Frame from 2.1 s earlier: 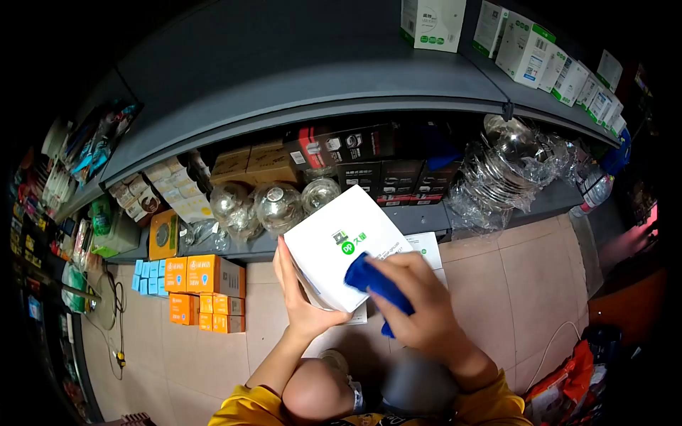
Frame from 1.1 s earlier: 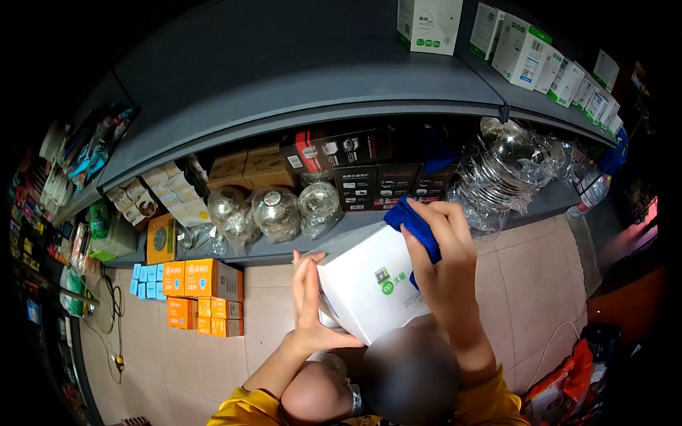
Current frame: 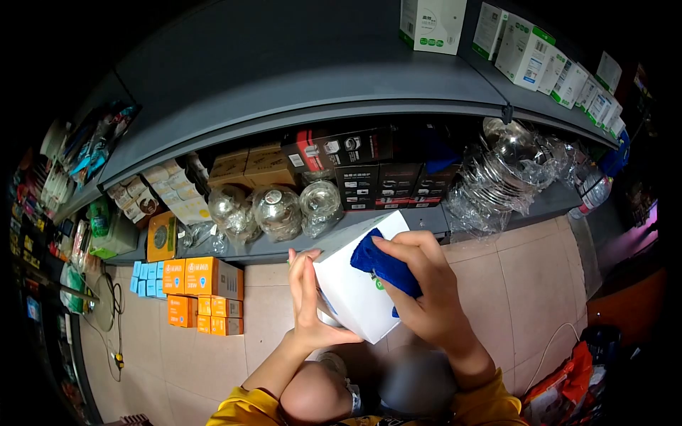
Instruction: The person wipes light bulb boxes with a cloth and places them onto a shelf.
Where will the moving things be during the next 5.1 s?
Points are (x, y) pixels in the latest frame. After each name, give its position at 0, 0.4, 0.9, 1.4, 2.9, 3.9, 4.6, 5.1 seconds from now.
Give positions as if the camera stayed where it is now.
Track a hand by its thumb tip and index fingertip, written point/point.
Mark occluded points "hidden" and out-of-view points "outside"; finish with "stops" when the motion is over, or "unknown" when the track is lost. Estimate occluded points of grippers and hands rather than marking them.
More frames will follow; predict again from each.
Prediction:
white and green light bulb box: (362, 277) (365, 271) (355, 272) (359, 278) (308, 238) (337, 263) (341, 244) (337, 249)
blue cloth: (382, 264) (360, 311) (428, 299) (410, 255) (388, 295) (391, 245) (326, 308) (429, 243)
left hand: (372, 329)/(304, 258) (372, 327)/(303, 256) (361, 331)/(281, 254) (364, 336)/(290, 253) (333, 280)/(248, 243) (333, 276)/(284, 238) (346, 279)/(278, 233) (349, 292)/(277, 234)
right hand: (385, 283)/(379, 239) (364, 322)/(341, 294) (425, 313)/(418, 274) (417, 266)/(399, 243) (390, 276)/(370, 262) (382, 246)/(396, 218) (335, 316)/(329, 287) (423, 240)/(426, 216)

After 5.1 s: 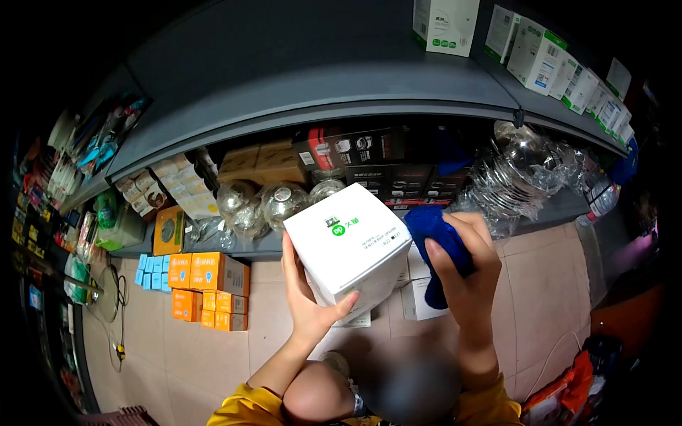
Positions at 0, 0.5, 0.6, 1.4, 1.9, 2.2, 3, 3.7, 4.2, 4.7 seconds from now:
white and green light bulb box: (346, 248) (362, 269) (363, 269) (354, 276) (332, 268) (306, 256) (351, 299) (338, 292) stops
blue cloth: (439, 245) (426, 257) (430, 268) (372, 244) (372, 259) (357, 302) (362, 227) (326, 309) (358, 247) (386, 233)
left hand: (357, 292)/(286, 232) (363, 325)/(295, 242) (363, 327)/(298, 242) (323, 264)/(320, 245) (292, 252)/(306, 237) (248, 255)/(273, 231) (281, 264)/(328, 240) (269, 265)/(319, 240) (269, 277)/(316, 240) (276, 273)/(316, 245)
right hand: (433, 242)/(438, 218) (438, 266)/(423, 247) (443, 278)/(425, 258) (376, 258)/(372, 225) (375, 270)/(371, 244) (374, 314)/(356, 292) (371, 242)/(364, 205) (341, 323)/(317, 295) (367, 265)/(354, 230) (392, 247)/(389, 213)

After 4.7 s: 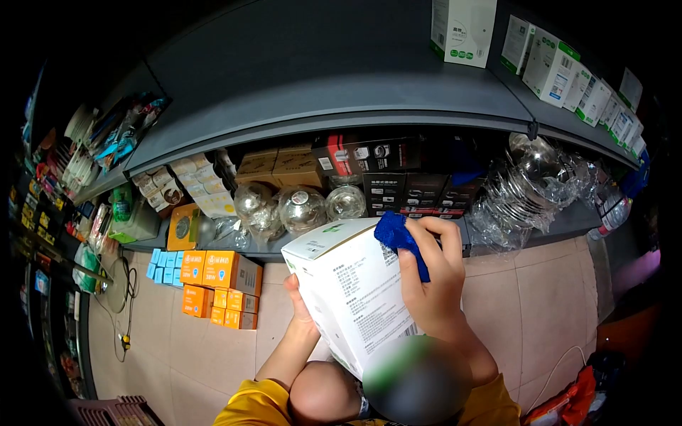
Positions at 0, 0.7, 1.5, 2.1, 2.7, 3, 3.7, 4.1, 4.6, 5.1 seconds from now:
white and green light bulb box: (355, 294) (350, 282) (336, 275) (310, 254) (336, 261) (334, 262) (327, 261) (323, 263) (309, 247) (313, 241)
blue cloth: (400, 239) (376, 266) (373, 301) (389, 329) (362, 276) (336, 306) (395, 276) (366, 274) (354, 281) (347, 278)
left hand: (291, 274)/(331, 248) (304, 260)/(343, 242) (301, 255)/(322, 241) (253, 239)/(277, 221) (280, 252)/(317, 237) (276, 257)/(310, 241) (274, 256)/(307, 241) (279, 256)/(314, 239) (276, 258)/(313, 238) (283, 252)/(318, 236)
right hand: (405, 253)/(404, 220) (385, 281)/(368, 248) (386, 317)/(362, 301) (400, 337)/(377, 325) (370, 289)/(362, 260) (351, 315)/(331, 293) (400, 286)/(392, 258) (381, 288)/(360, 263) (368, 297)/(346, 272) (364, 293)/(339, 270)

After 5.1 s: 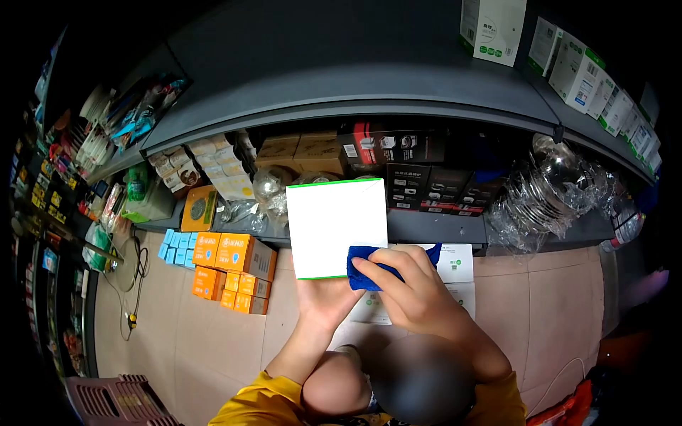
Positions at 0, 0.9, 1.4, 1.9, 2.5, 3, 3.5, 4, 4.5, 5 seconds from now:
white and green light bulb box: (337, 228) (339, 218) (363, 215) (327, 240) (340, 235) (329, 213) (485, 140) (576, 54) (549, 35) (537, 49)
blue cloth: (371, 268) (410, 289) (402, 277) (434, 231) hidden hidden hidden (399, 266) stops
left hand: (304, 238)/(342, 223) (317, 244)/(359, 227) (309, 240)/(358, 222) (278, 266)/(314, 230) (315, 285)/(314, 240) (312, 277)/(319, 232) (462, 226)/(410, 152) (576, 104)/(527, 54) (553, 65)/(506, 25) (535, 79)/(498, 38)
right hand: (387, 285)/(364, 260) (426, 291)/(411, 267) (418, 287)/(401, 261) (431, 234)/(436, 217) (373, 269)/(373, 256) (429, 244)/(425, 221) (514, 254)/(529, 187) (599, 143)/(596, 104) (573, 89)/(568, 61) (554, 96)/(551, 71)

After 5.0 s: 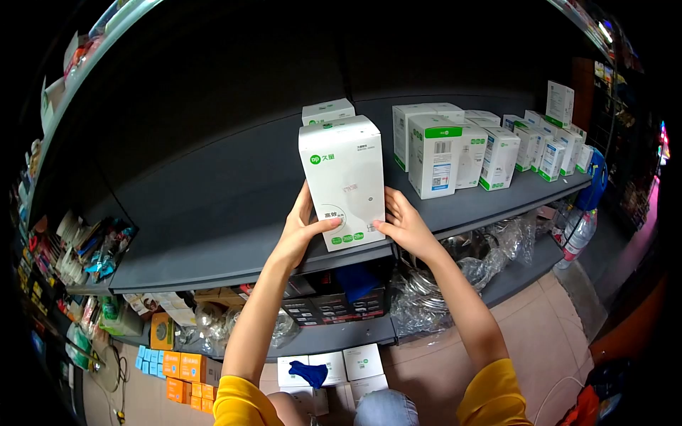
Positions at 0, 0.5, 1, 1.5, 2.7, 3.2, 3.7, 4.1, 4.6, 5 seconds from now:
white and green light bulb box: (344, 184) (346, 183) (342, 167) stops
left hand: (340, 222)/(318, 183) (335, 231)/(315, 199) (334, 213)/(317, 183) (316, 204)/(299, 179) outside unknown
right hand: (373, 221)/(378, 188) (378, 222)/(382, 194) (370, 200)/(373, 184) (375, 194)/(386, 167) (340, 338)/(339, 316) unknown

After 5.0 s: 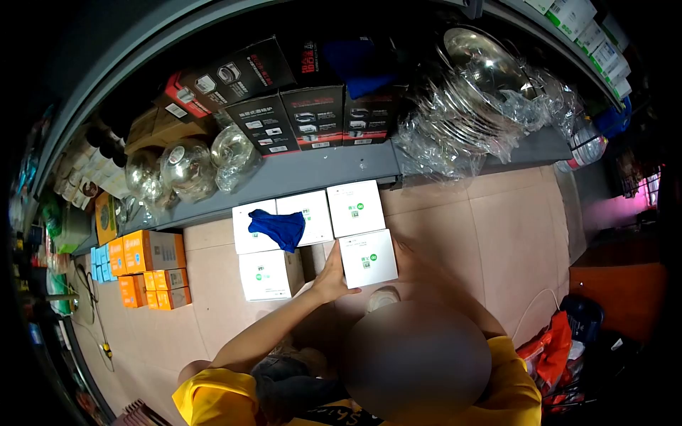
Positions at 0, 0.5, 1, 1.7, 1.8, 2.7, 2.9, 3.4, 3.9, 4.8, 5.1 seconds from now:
blue cloth: (278, 228) (278, 228) (278, 228) hidden hidden (260, 223) (298, 200) (169, 116) (179, 169) (138, 244) (175, 200)
white and green light bulb box: (369, 259) (376, 270) (423, 270) (115, 291) (125, 266) (116, 191) (125, 200) (169, 226) (132, 230) (128, 221) (126, 218)
left hand: (360, 292)/(342, 234) (368, 300)/(357, 246) (396, 303)/(396, 222) (228, 323)/(136, 200) (223, 303)/(138, 212) (177, 245)/(114, 206) (189, 253)/(114, 209) (222, 280)/(144, 204) (234, 274)/(126, 205) unknown
right hand: (379, 282)/(382, 228) (385, 288)/(382, 252) (431, 302)/(461, 217) (255, 345)/(216, 141) (241, 316)/(200, 149) (277, 233)/(268, 210) (288, 184)/(291, 176) (191, 142)/(183, 81) (202, 192)/(194, 140) (164, 269)/(149, 213) (182, 151)/(185, 165)

